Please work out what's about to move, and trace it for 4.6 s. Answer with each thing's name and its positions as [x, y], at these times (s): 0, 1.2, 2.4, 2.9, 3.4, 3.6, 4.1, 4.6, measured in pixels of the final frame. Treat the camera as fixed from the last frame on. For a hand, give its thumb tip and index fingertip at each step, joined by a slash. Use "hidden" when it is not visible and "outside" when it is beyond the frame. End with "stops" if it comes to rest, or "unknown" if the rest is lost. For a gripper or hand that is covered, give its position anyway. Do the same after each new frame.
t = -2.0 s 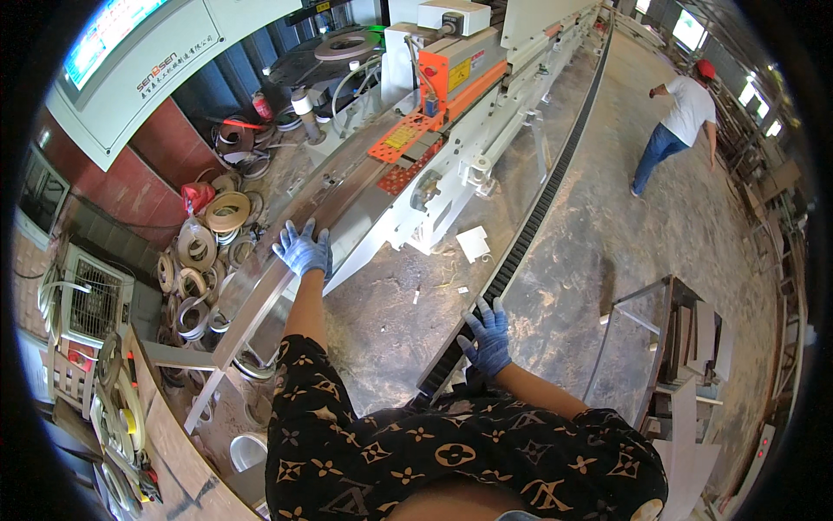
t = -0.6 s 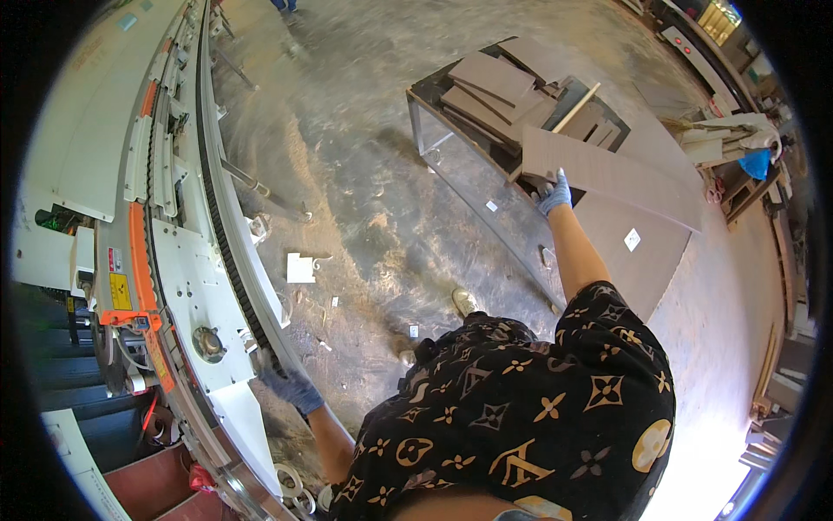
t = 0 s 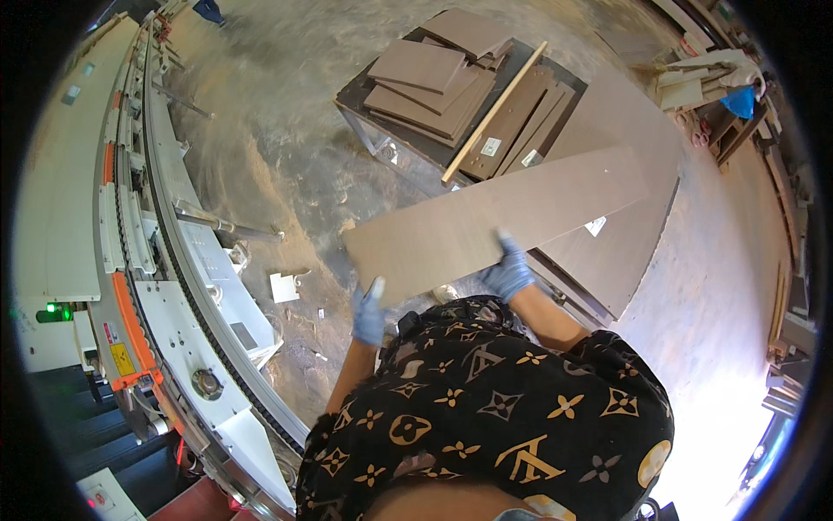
wide long brown panel: [501, 219] [259, 399] [211, 346] [212, 342] [215, 323] [216, 300] [126, 195] [126, 195]
long thin brown strip: [496, 111] [496, 111] [496, 111] [496, 111] [496, 111] [496, 111] [483, 108] [473, 105]
left hand: [380, 287]/[376, 271] [250, 434]/[249, 426] [202, 390]/[208, 388] [202, 392]/[207, 389] [196, 389]/[199, 377] [181, 372]/[187, 362] [187, 343]/[178, 349] [267, 264]/[257, 256]
right hand: [503, 230]/[482, 228] [376, 233]/[372, 234] [273, 262]/[286, 260] [282, 260]/[296, 259] [257, 259]/[270, 262] [237, 242]/[250, 243] [434, 178]/[463, 178] [439, 179]/[440, 179]

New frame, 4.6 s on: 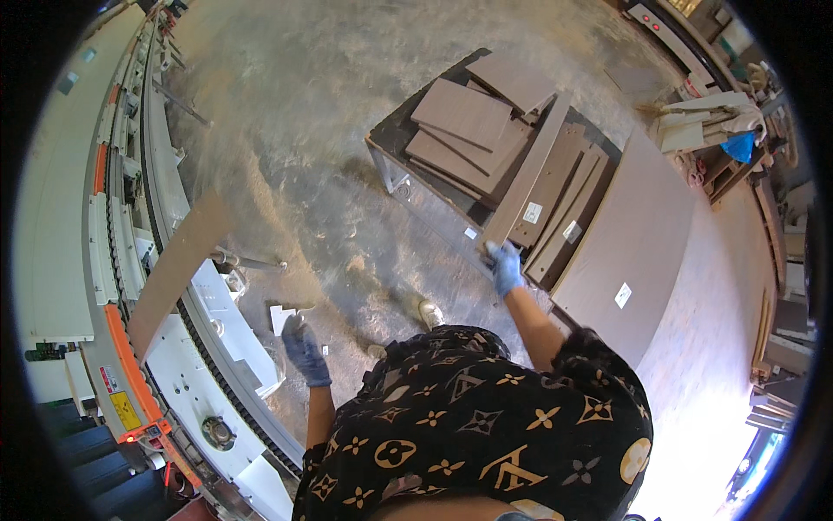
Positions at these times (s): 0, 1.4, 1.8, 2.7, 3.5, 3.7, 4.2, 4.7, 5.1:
long thin brown strip: [528, 173] outside outside [202, 482] hidden hidden hidden hidden hidden
narrow brown board: hidden hidden hidden hidden hidden hidden hidden [302, 186] [229, 401]
narrow brown board with white label: [549, 182] hidden hidden hidden [550, 179] [544, 171] [545, 169] [377, 208] [281, 287]
left hand: [307, 330]/[293, 318] [256, 508]/[258, 505] [247, 507]/[250, 503] [216, 473]/[213, 476] [264, 375]/[249, 368] [272, 365]/[260, 359] [376, 283]/[371, 265] [397, 258]/[394, 229] [297, 397]/[286, 388]
right hand: [487, 246]/[486, 245] [353, 319]/[352, 314] [347, 337]/[347, 331] [362, 337]/[367, 329] [530, 225]/[521, 234] [528, 217]/[523, 220] [537, 247]/[529, 235] [451, 310]/[429, 289] [345, 322]/[340, 309]

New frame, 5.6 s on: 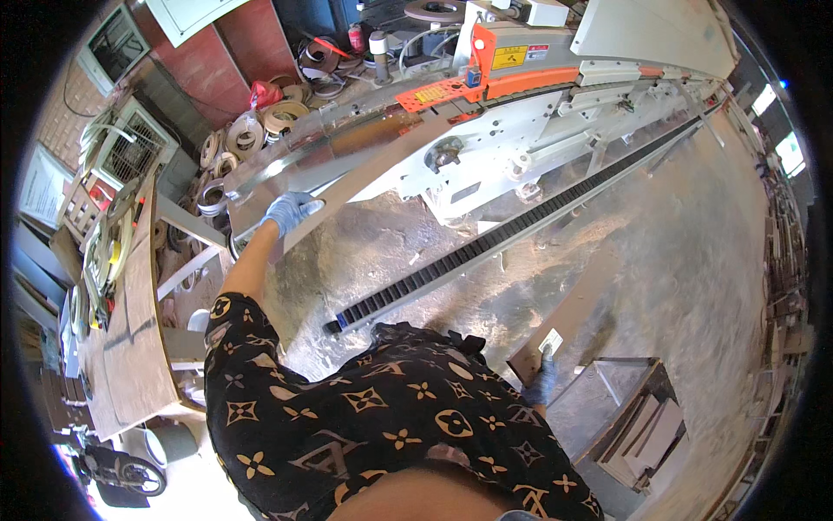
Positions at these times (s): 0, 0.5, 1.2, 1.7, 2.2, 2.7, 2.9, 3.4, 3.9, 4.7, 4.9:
narrow brown board: [354, 180] [326, 147] [338, 132] [380, 115] [432, 121] hidden hidden hidden hidden hidden hidden
narrow brown board with white label: [569, 313] [567, 327] [553, 322] [557, 341] [568, 310] [472, 233] [437, 212] [395, 174] [350, 153] [354, 137] [355, 135]
left hand: [319, 207]/[311, 206] [295, 180]/[279, 165] [305, 168]/[288, 158] [357, 144]/[336, 136] [468, 261]/[481, 234] [463, 261]/[471, 244] [432, 233]/[429, 214] [357, 228]/[353, 203] [322, 187]/[308, 168] [325, 167]/[309, 153] [325, 166]/[309, 152]
right hand: [546, 348]/[543, 345] [537, 364]/[541, 360] [527, 351]/[530, 349] [523, 370]/[522, 370] [522, 351]/[524, 346] [492, 308]/[491, 295] [456, 278]/[455, 269] [379, 227]/[385, 217] [451, 263]/[446, 251] [512, 312]/[507, 307] [510, 313]/[506, 309]

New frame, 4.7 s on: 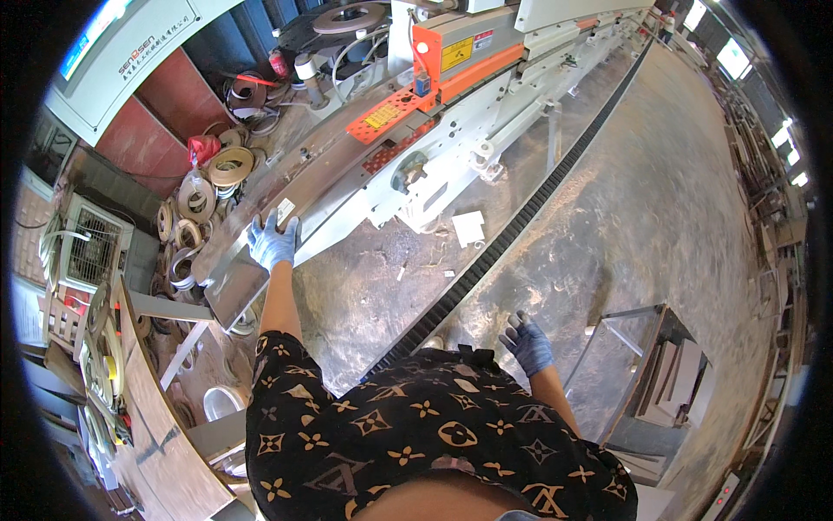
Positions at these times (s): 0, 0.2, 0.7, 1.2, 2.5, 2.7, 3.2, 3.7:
narrow brown board: hidden hidden hidden hidden [641, 442] [642, 450] [670, 404] [627, 318]
narrow brown board with white label: [638, 464] [638, 464] [638, 464] [638, 464] [641, 458] [645, 463] [689, 442] [654, 356]
left hand: [295, 223]/[273, 212] [295, 223]/[273, 212] [294, 224]/[272, 213] [306, 199]/[280, 196] [572, 304]/[574, 276] [581, 329]/[590, 310] [613, 417]/[613, 408] [556, 346]/[542, 336]
right hand: [526, 317]/[519, 312] [524, 318]/[518, 314] [521, 323]/[516, 318] [529, 345]/[523, 343] [595, 433]/[590, 424] [596, 435]/[587, 427] [598, 431]/[589, 422] [627, 349]/[619, 336]

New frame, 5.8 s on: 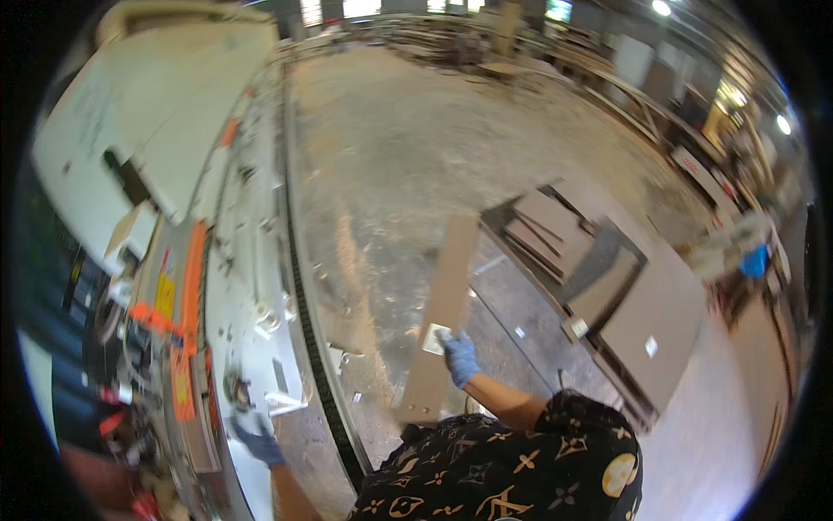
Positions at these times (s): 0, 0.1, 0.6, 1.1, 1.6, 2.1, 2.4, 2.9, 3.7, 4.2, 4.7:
narrow brown board with white label: [440, 319] [443, 313] [421, 331] [256, 442] [224, 468] [214, 458] [212, 459] [210, 459] [212, 404] hidden hidden
left hand: [257, 415]/[231, 412] [356, 406]/[327, 383] [364, 431]/[331, 409] outside [258, 520]/outside [240, 506]/[222, 512] [240, 504]/[221, 509] [238, 500]/[220, 505] [233, 434]/[214, 436] [351, 381]/[328, 372] [471, 348]/[464, 334]
right hand: [438, 331]/[441, 328] [435, 334]/[439, 330] [386, 394]/[381, 371] [412, 374]/[410, 373] [406, 379]/[405, 380] [407, 384]/[407, 384] [401, 394]/[402, 393] [404, 396]/[403, 396] [504, 363]/[500, 365] [576, 339]/[569, 352] [548, 326]/[547, 323]

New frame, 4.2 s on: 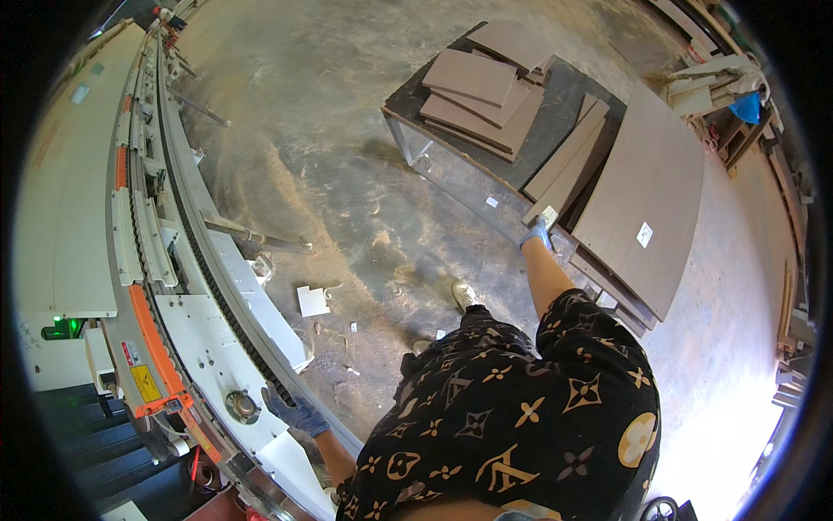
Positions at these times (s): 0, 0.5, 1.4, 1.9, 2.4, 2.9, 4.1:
narrow brown board with white label: [568, 176] [539, 172] [276, 503] [268, 520] [249, 509] [233, 470] hidden
slim brown strip: [562, 150] [562, 150] [562, 150] [562, 150] [562, 150] [562, 150] [577, 124]
left hand: [290, 389]/[271, 388] [382, 311]/[372, 291] [348, 500]/[339, 520] [313, 512]/outside [299, 509]/[294, 520] [264, 480]/[261, 490] [313, 331]/[289, 329]
right hand: [535, 213]/[532, 227] [476, 240]/[477, 230] [280, 424]/[283, 422] [267, 473]/[270, 469] [315, 372]/[317, 367] [449, 261]/[447, 261] [536, 177]/[572, 175]

